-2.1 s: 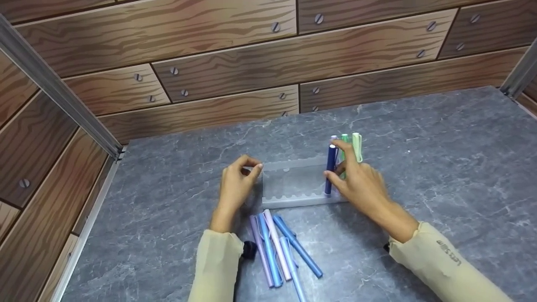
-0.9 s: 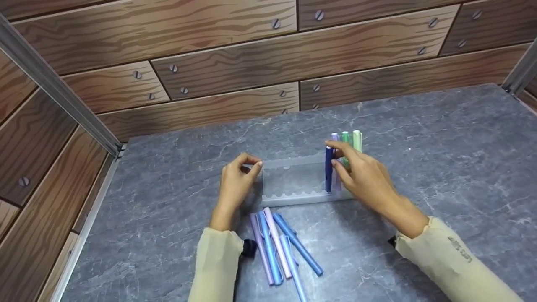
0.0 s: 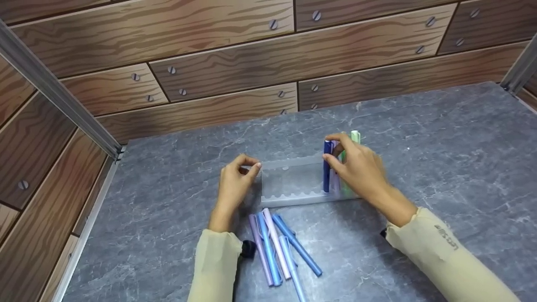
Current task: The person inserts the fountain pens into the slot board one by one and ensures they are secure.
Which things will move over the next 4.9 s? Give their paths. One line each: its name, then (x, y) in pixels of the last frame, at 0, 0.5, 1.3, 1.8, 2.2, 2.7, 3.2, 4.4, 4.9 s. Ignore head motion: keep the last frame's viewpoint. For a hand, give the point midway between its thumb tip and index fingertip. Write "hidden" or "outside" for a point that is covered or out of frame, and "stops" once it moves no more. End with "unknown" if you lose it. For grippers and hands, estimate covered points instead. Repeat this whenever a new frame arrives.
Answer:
medium blue fountain pen: (297, 245) (297, 245) (297, 245) (297, 245) (297, 245) (298, 245) (305, 248) (310, 239) (307, 207)
right hand: (331, 152) (327, 151) (315, 172) (295, 219) (287, 222) (285, 223) (291, 227) (292, 219) (302, 185)

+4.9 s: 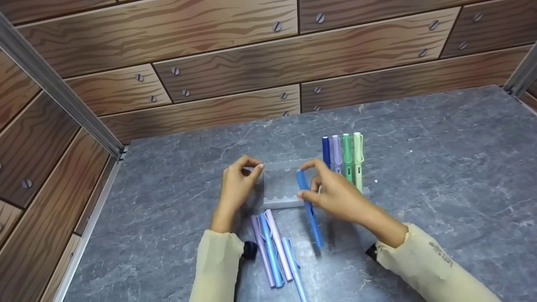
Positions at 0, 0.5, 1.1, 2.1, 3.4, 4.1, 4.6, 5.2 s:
medium blue fountain pen: (310, 209) (314, 184) (321, 169) (318, 167) stops
right hand: (305, 186) (318, 163) (326, 150) (321, 154) (320, 155) (306, 207) (299, 247) (296, 253)

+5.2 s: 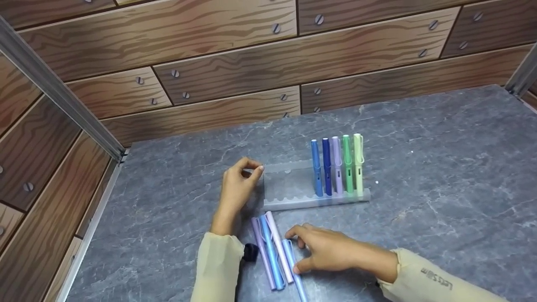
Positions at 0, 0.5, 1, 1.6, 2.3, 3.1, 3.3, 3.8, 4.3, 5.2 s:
pale periwinkle fountain pen: (296, 273) (296, 273) (298, 273) (315, 271) (309, 252) (305, 214) (306, 205) (313, 183) (312, 172) (307, 170)
right hand: (297, 255) (296, 254) (296, 255) (300, 254) (299, 228) (306, 194) (310, 187) (319, 167) (319, 159) (311, 158)

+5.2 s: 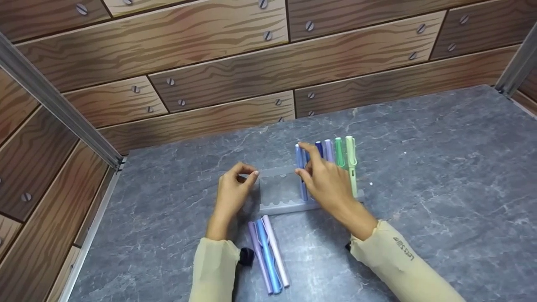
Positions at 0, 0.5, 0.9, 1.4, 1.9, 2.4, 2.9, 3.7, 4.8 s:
right hand: (304, 161) (306, 162) (306, 163) (305, 163) (306, 163) (308, 164) (297, 181) (274, 231) (277, 233)

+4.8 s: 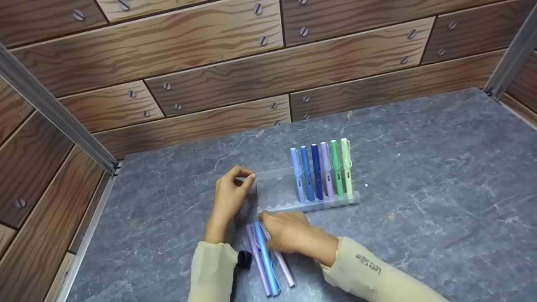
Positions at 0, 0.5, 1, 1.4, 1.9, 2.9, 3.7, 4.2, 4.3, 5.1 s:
pale pink fountain pen: (279, 256) (281, 255) (283, 250) (283, 230) (284, 198) (288, 179) stops
right hand: (275, 236) (276, 237) (275, 233) (280, 212) (287, 183) (292, 170) (293, 168) (292, 166) (292, 166) (277, 230)

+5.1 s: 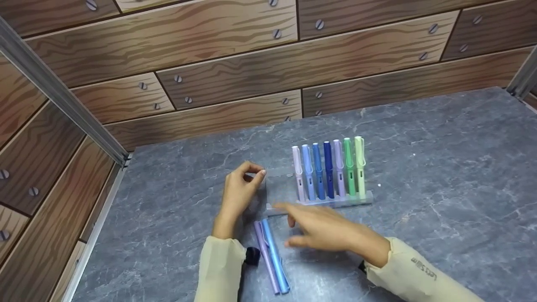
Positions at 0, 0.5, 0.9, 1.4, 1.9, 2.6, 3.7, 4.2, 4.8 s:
sky blue fountain pen: (275, 255) (275, 255) (276, 256) (288, 257) (284, 267) (303, 237) (292, 177) stops
right hand: (286, 228) (290, 269) (291, 271) (293, 273) (292, 268) (285, 228) (297, 168) stops

